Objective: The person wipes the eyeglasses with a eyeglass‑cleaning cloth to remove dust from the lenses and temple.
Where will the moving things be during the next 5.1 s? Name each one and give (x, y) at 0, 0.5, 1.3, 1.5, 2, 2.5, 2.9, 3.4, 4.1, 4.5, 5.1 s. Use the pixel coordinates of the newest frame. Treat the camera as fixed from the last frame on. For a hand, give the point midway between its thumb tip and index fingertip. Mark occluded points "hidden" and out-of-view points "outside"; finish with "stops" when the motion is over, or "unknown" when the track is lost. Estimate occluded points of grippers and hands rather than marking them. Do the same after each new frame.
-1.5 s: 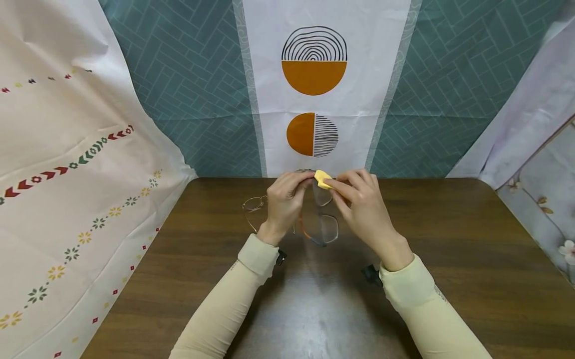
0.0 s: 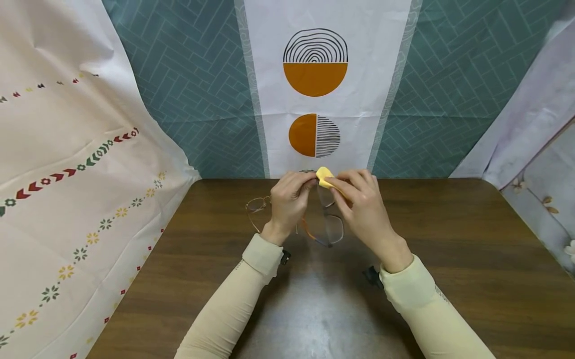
gray eyeglasses with orange temple tips: (327, 209) (321, 205) (316, 202) (315, 202) (312, 197) (307, 193) (303, 188) (310, 192) (301, 189) (298, 188) (306, 192)
yellow cleaning cloth: (324, 177) (314, 191) (316, 193) (314, 196) (313, 194) (313, 203) (313, 211) (320, 187) (312, 205) (316, 204) (315, 194)
left hand: (315, 177) (306, 173) (299, 169) (298, 168) (295, 164) (291, 163) (283, 159) (290, 163) (283, 160) (280, 159) (287, 162)
right hand: (327, 186) (316, 200) (321, 201) (317, 205) (317, 201) (314, 212) (318, 220) (322, 197) (314, 213) (320, 209) (318, 202)

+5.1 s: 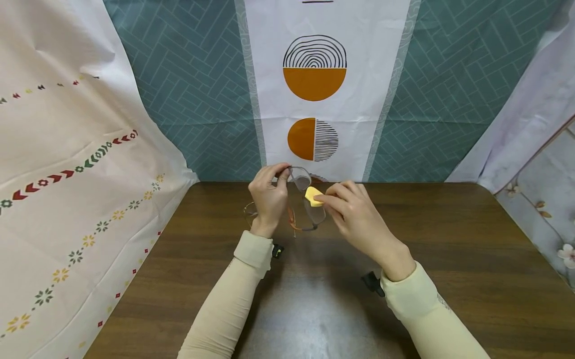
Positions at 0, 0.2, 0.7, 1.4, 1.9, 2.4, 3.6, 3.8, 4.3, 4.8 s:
gray eyeglasses with orange temple tips: (305, 194) (301, 192) (294, 189) (292, 191) (295, 184) (303, 176) (304, 172) (311, 176) (316, 172) (324, 177)
yellow cleaning cloth: (314, 196) (317, 198) (315, 206) (306, 215) (327, 194) (337, 191) (326, 186) (331, 190) (341, 183) (352, 182)
left hand: (286, 165) (283, 164) (276, 161) (275, 162) (273, 161) (275, 161) (275, 162) (282, 165) (287, 168) (296, 177)
right hand: (317, 204) (319, 205) (316, 213) (307, 224) (328, 198) (340, 190) (331, 188) (337, 189) (344, 181) (355, 178)

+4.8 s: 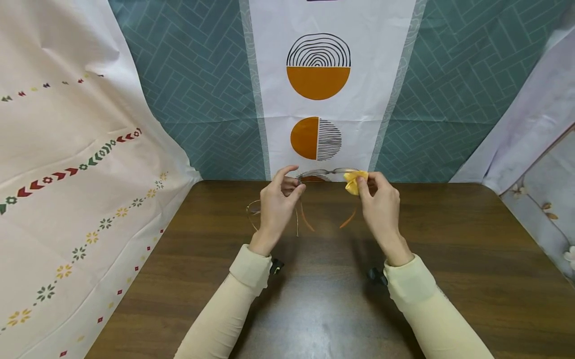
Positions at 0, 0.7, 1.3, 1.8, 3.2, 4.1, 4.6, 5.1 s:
gray eyeglasses with orange temple tips: (327, 177) (317, 203) (318, 207) (315, 204) (304, 197) (298, 187) (314, 206) (320, 209)
yellow cleaning cloth: (355, 182) (342, 192) (338, 190) (335, 182) (347, 183) (368, 188) (355, 184) (360, 222)
left hand: (299, 176) (314, 198) (318, 210) (316, 202) (304, 194) (299, 186) (317, 207) (321, 210)
right hand: (358, 178) (344, 190) (336, 189) (335, 183) (349, 182) (368, 185) (358, 180) (344, 187)

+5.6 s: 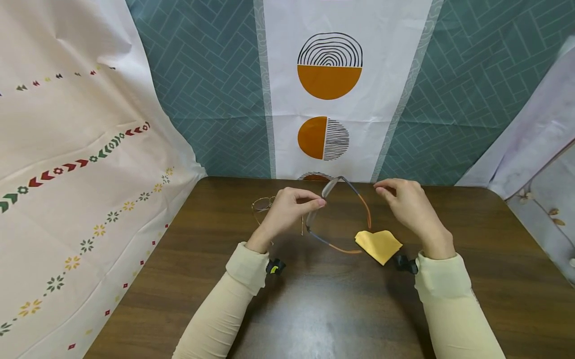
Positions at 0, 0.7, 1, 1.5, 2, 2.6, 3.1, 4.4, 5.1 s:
yellow cleaning cloth: (379, 245) (379, 245) (379, 246) (378, 245) (377, 241) (371, 213) (368, 194) (348, 185) (351, 181)
left hand: (323, 204) (322, 204) (322, 204) (322, 204) (322, 204) (320, 203) (322, 205) (330, 207) (319, 193)
right hand: (375, 189) (395, 245) (393, 247) (392, 247) (387, 241) (375, 207) (374, 187) (351, 185) (356, 181)

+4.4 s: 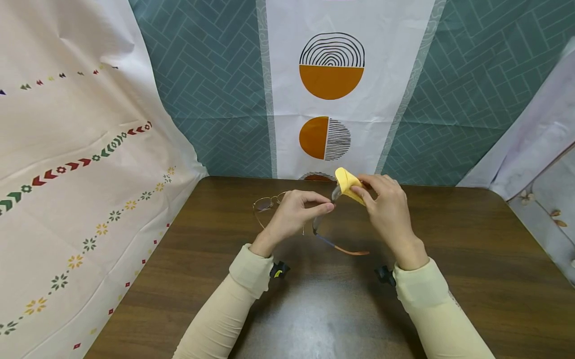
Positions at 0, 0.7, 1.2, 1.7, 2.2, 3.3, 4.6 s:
gray eyeglasses with orange temple tips: (329, 207) (319, 194) (315, 192) (310, 187) (310, 188) (325, 202) (309, 185)
yellow cleaning cloth: (349, 184) (353, 181) (358, 181) (365, 181) (371, 180) (353, 186) (361, 182)
left hand: (331, 207) (321, 193) (317, 191) (311, 184) (313, 188) (328, 201) (309, 184)
right hand: (353, 185) (358, 181) (364, 181) (369, 180) (375, 176) (356, 183) (366, 183)

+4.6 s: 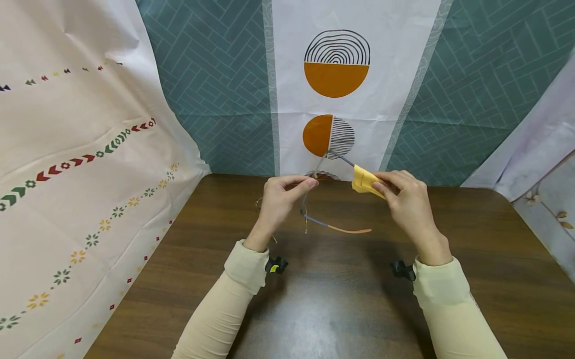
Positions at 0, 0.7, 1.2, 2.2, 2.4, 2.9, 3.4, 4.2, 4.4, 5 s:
gray eyeglasses with orange temple tips: (313, 183) (299, 173) (307, 177) (307, 177) (307, 177) (302, 174) (286, 167) (284, 167) (284, 167) (298, 173)
yellow cleaning cloth: (366, 181) (368, 181) (333, 199) (321, 207) (316, 210) (318, 208) (329, 203) (351, 196) (359, 194) (340, 205)
left hand: (313, 182) (299, 171) (308, 175) (307, 175) (308, 175) (303, 172) (285, 165) (283, 165) (283, 165) (298, 172)
right hand: (371, 181) (375, 182) (343, 201) (316, 213) (312, 214) (318, 209) (328, 204) (352, 197) (360, 195) (340, 205)

